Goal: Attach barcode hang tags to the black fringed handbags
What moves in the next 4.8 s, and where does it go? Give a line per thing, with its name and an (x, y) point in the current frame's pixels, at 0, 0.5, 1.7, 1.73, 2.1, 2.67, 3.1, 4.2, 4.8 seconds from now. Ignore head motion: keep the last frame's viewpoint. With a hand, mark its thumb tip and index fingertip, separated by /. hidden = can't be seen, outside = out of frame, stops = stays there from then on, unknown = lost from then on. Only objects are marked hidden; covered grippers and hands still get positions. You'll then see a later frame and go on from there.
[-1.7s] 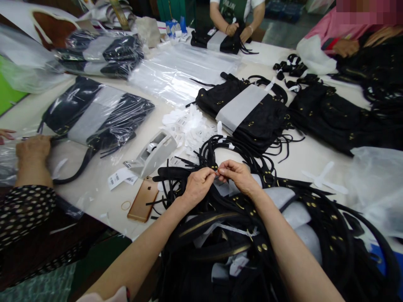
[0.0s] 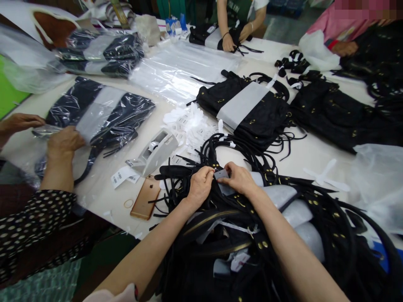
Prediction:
white paper hang tag: (222, 176) (220, 175) (188, 180) stops
barcode hang tag with clear packet: hidden hidden hidden hidden hidden hidden hidden (365, 156) (225, 167)
black fringed handbag: (214, 239) (214, 239) (216, 227) (216, 226) (212, 213) (216, 209) (219, 207) (217, 221) (224, 232)
left hand: (212, 172)/(216, 173) (204, 157)/(204, 164) (218, 171)/(212, 169) (217, 171)/(212, 170) (219, 173)/(211, 170) (218, 173)/(209, 169) (219, 173)/(210, 170) (216, 173)/(210, 167) (219, 172)/(210, 157)
right hand: (220, 178)/(224, 171) (220, 172)/(222, 169) (214, 189)/(210, 190) (214, 187)/(210, 188) (278, 136)/(270, 135) (341, 225)/(345, 223) (342, 228)/(348, 226) (375, 161)/(369, 157) (230, 170)/(229, 168)

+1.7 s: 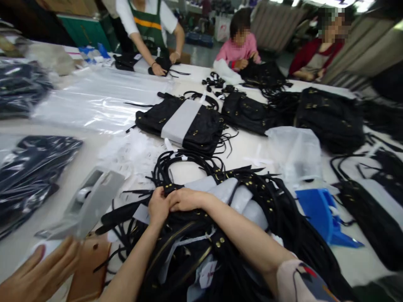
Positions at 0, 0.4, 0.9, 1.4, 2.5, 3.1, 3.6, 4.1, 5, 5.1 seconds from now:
barcode hang tag with clear packet: hidden hidden hidden hidden (258, 143) (171, 187) (170, 205) (196, 179) (169, 251) (170, 251)
black fringed handbag: (184, 250) (178, 238) (183, 230) (184, 227) (185, 244) (191, 254) (193, 254) (196, 250) (192, 263) (192, 262)
left hand: (174, 191)/(169, 191) (177, 192)/(170, 192) (176, 192)/(168, 191) (177, 192)/(168, 192) (174, 193)/(167, 188) (175, 192)/(162, 179) (175, 193)/(171, 182) (173, 191)/(177, 186) (172, 196)/(165, 184) (172, 196)/(163, 185)
right hand: (172, 209)/(169, 212) (206, 144)/(202, 145) (278, 191)/(280, 188) (280, 192)/(283, 189) (262, 145)/(261, 143) (175, 189)/(176, 187) (171, 202)/(172, 199) (197, 178)/(197, 177) (175, 194)/(178, 197) (176, 195)/(179, 197)

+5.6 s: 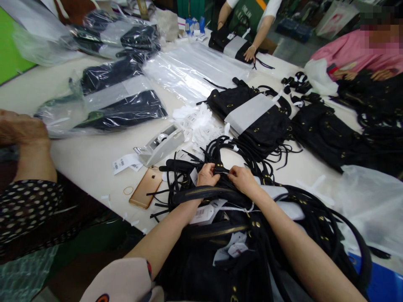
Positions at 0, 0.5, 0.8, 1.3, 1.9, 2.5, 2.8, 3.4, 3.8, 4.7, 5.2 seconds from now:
left hand: (217, 175)/(217, 167) (215, 174)/(217, 167) (214, 172)/(219, 168) (215, 170)/(220, 171) (213, 171)/(219, 174) (209, 167)/(213, 167) (207, 167)/(211, 166) (210, 168)/(212, 168) (209, 164)/(211, 164) stops
right hand: (229, 174)/(229, 177) (224, 174)/(223, 175) (223, 175)/(222, 177) (222, 173)/(222, 176) (221, 173)/(222, 176) (222, 173)/(221, 173) (220, 172)/(220, 172) (220, 172)/(220, 172) (220, 168)/(219, 167) (215, 167)/(213, 167) (215, 167)/(211, 164)

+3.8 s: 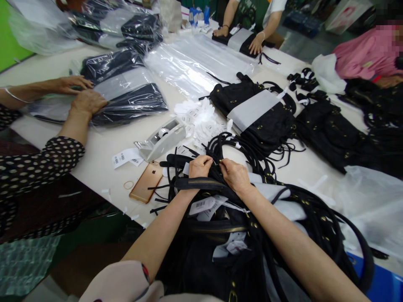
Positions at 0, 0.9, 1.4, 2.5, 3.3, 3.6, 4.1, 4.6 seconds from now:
right hand: (221, 165)/(221, 164) (217, 164)/(215, 164) (217, 164)/(212, 161) (217, 165)/(213, 164) (220, 163)/(216, 162) (228, 163)/(223, 159) (230, 168)/(225, 166) (230, 161)/(230, 157)

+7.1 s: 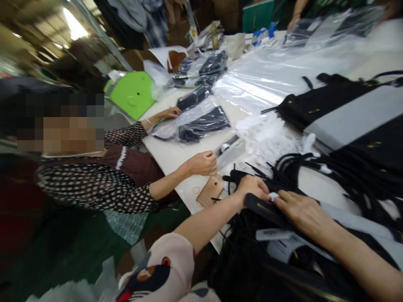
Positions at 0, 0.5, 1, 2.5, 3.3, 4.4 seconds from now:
barcode hang tag with clear packet: (278, 242) (273, 238) (273, 236) (273, 237) (273, 237) (263, 234)
left hand: (269, 199)/(267, 195) (279, 201)/(278, 196) (294, 200)/(291, 193) (276, 197)/(287, 197) (256, 174)/(256, 180) (331, 196)/(324, 193)

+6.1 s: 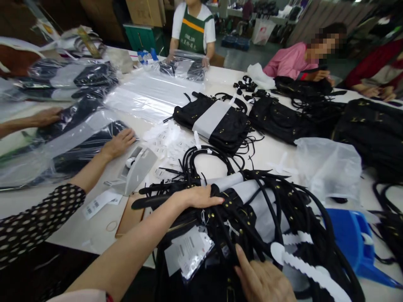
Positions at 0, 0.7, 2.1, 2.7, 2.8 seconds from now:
barcode hang tag with clear packet: hidden hidden hidden (342, 167) (324, 146)
black fringed handbag: (198, 243) (180, 222) hidden (178, 198) (178, 198)
right hand: (238, 269)/(237, 250) (197, 188)/(199, 188) (300, 200)/(303, 199) (340, 167)/(336, 168) (321, 145)/(319, 146)

